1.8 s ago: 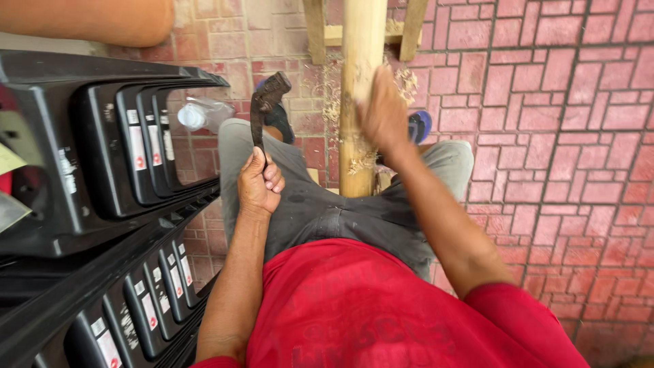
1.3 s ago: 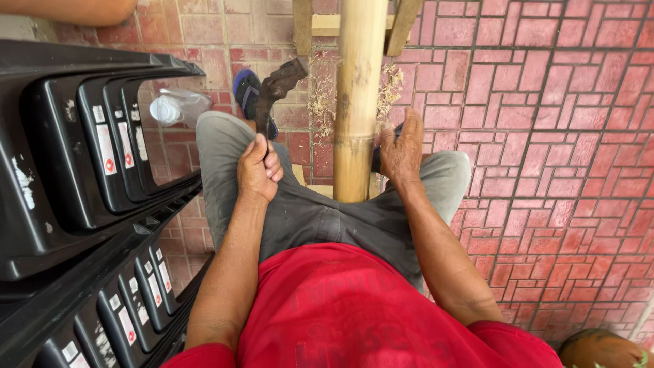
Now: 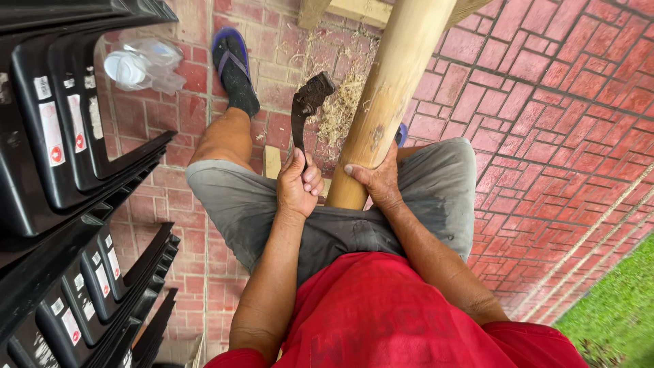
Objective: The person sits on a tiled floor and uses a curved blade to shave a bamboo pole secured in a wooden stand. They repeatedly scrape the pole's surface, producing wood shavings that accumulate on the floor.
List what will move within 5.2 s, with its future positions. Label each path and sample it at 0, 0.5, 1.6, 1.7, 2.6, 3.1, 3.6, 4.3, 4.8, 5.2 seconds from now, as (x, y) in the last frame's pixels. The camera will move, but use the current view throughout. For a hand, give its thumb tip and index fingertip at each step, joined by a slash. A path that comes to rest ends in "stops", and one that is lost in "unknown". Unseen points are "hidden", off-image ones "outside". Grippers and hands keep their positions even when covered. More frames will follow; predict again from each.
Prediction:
curved dark metal blade: (298, 119) (300, 139) (326, 105) (357, 96) (435, 29) (421, 74) (419, 60) (418, 65) (412, 79) (398, 103)
bamboo pole: (388, 90) (382, 129) (387, 109) stops
left hand: (294, 147)/(306, 161) (290, 173)/(301, 183) (309, 148)/(313, 162) (325, 126)/(328, 143) (419, 29)/(402, 21) (409, 64)/(388, 62) (402, 65)/(378, 66) (397, 64)/(379, 64) (395, 82)/(373, 83) (376, 104)/(355, 107)
right hand: (350, 167)/(380, 131) (346, 176)/(376, 150) (423, 100)/(428, 85) (453, 97)/(470, 77) (443, 49)/(453, 44) (435, 76)/(441, 72) (432, 76)/(438, 75) (433, 74)/(442, 72) (427, 93)/(435, 90) (412, 113)/(425, 106)

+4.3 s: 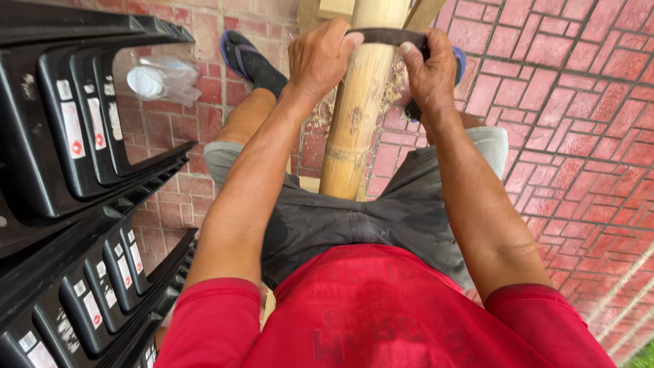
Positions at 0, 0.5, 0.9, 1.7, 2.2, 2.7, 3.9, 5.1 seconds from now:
curved dark metal blade: (382, 36) (378, 51) (367, 77) (397, 48) (391, 56) (372, 99) (374, 36) (362, 103)
left hand: (357, 35)/(341, 39) (356, 52)/(338, 57) (343, 77)/(324, 84) (375, 38)/(350, 35) (369, 45)/(346, 46) (348, 102)/(329, 104) (353, 37)/(331, 42) (342, 104)/(323, 112)
right hand: (402, 45)/(413, 44) (397, 64)/(409, 62) (384, 87)/(399, 79) (413, 69)/(418, 69) (410, 79)/(416, 78) (392, 113)/(400, 111) (396, 43)/(406, 42) (380, 109)/(390, 101)

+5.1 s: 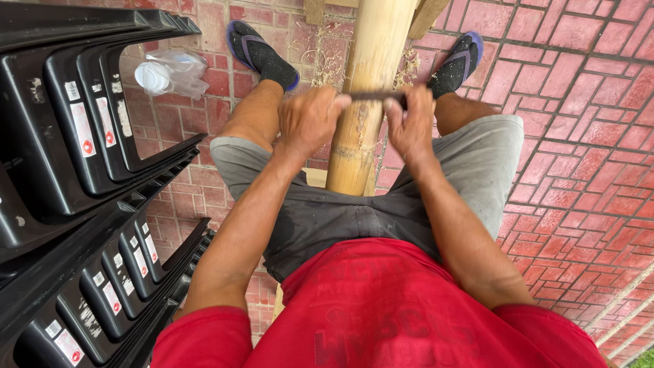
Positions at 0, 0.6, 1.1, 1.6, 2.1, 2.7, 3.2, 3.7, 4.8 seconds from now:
curved dark metal blade: (369, 96) outside (376, 68) (362, 132) (385, 15) (359, 135) outside (378, 53) hidden
left hand: (347, 98)/(328, 107) outside (356, 68)/(334, 74) (342, 127)/(327, 131) (365, 20)/(341, 25) (339, 134)/(320, 140) outside/(350, 8) (355, 55)/(334, 60) outside
right hand: (388, 102)/(399, 94) outside (395, 69)/(409, 63) (380, 129)/(388, 121) (406, 22)/(420, 11) (377, 134)/(388, 127) (418, 4)/outside (396, 56)/(410, 48) outside

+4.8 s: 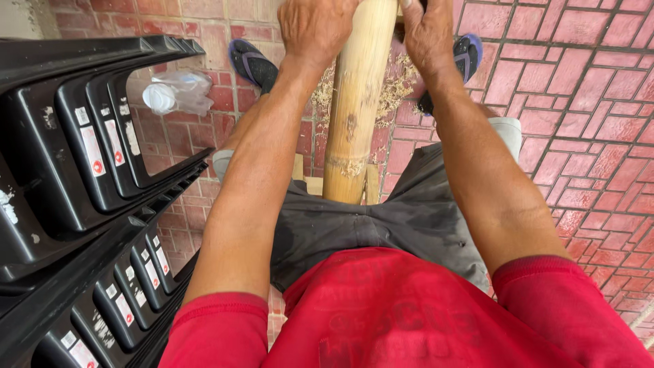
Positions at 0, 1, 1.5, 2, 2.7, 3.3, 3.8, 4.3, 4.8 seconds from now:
curved dark metal blade: hidden (367, 87) (364, 97) (355, 140) (363, 79) (356, 133) (357, 151) (353, 154) (363, 41)
left hand: outside/(341, 2) (345, 96)/(329, 104) (343, 102)/(323, 108) (336, 142)/(318, 144) (341, 85)/(320, 92) (335, 149)/(318, 154) (341, 159)/(325, 161) (332, 156)/(318, 156) (338, 45)/(328, 46)
right hand: (404, 1)/outside (386, 94)/(401, 92) (381, 100)/(394, 90) (373, 138)/(383, 129) (382, 77)/(396, 66) (374, 144)/(384, 135) (377, 150)/(382, 141) (374, 151)/(385, 144) (387, 47)/(399, 40)

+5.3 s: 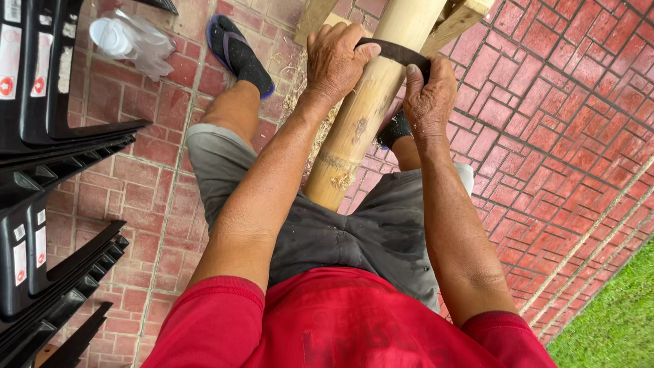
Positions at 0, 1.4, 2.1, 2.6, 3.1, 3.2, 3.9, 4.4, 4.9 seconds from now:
curved dark metal blade: (395, 52) (386, 72) (371, 100) (343, 155) (413, 28) (403, 42) (347, 150) (372, 110) (361, 128)
left hand: (381, 49)/(363, 44) (368, 63)/(351, 65) (354, 95)/(335, 96) (326, 151)/(308, 151) (393, 25)/(375, 19) (387, 38)/(366, 36) (330, 146)/(312, 147) (354, 106)/(337, 109) (344, 123)/(328, 123)
right hand: (412, 65)/(424, 61) (404, 83)/(415, 78) (386, 112)/(398, 108) (357, 167)/(368, 159) (424, 41)/(433, 38) (417, 50)/(427, 47) (360, 157)/(372, 152) (386, 129)/(391, 123) (376, 137)/(385, 133)

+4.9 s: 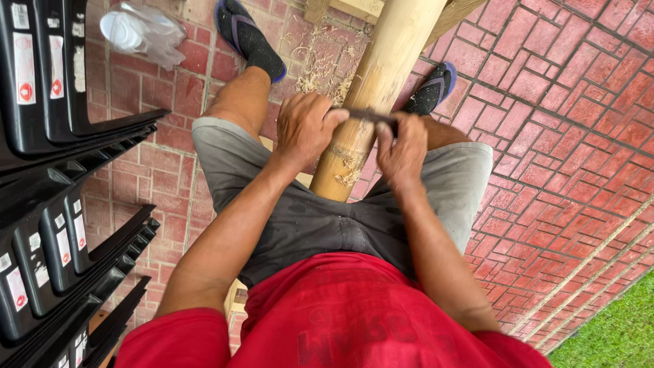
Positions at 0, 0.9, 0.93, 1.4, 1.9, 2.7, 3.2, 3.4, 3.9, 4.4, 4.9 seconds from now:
curved dark metal blade: (366, 116) (364, 112) (361, 116) (354, 141) (420, 15) (406, 34) (370, 112) (401, 45) (360, 132) (354, 146) (415, 18)
left hand: (346, 112)/(329, 112) (347, 109)/(325, 109) (345, 115)/(323, 115) (336, 133)/(318, 133) (400, 10)/(382, 10) (386, 32)/(366, 26) (352, 106)/(330, 110) (384, 44)/(358, 45) (345, 128)/(320, 131) (336, 147)/(314, 147) (390, 16)/(370, 19)
right hand: (382, 124)/(392, 119) (379, 120)/(394, 113) (376, 124)/(392, 117) (370, 144)/(382, 138) (437, 25)/(452, 15) (422, 45)/(434, 40) (385, 116)/(395, 110) (418, 56)/(430, 51) (375, 137)/(384, 130) (369, 155)/(381, 147) (431, 28)/(446, 24)

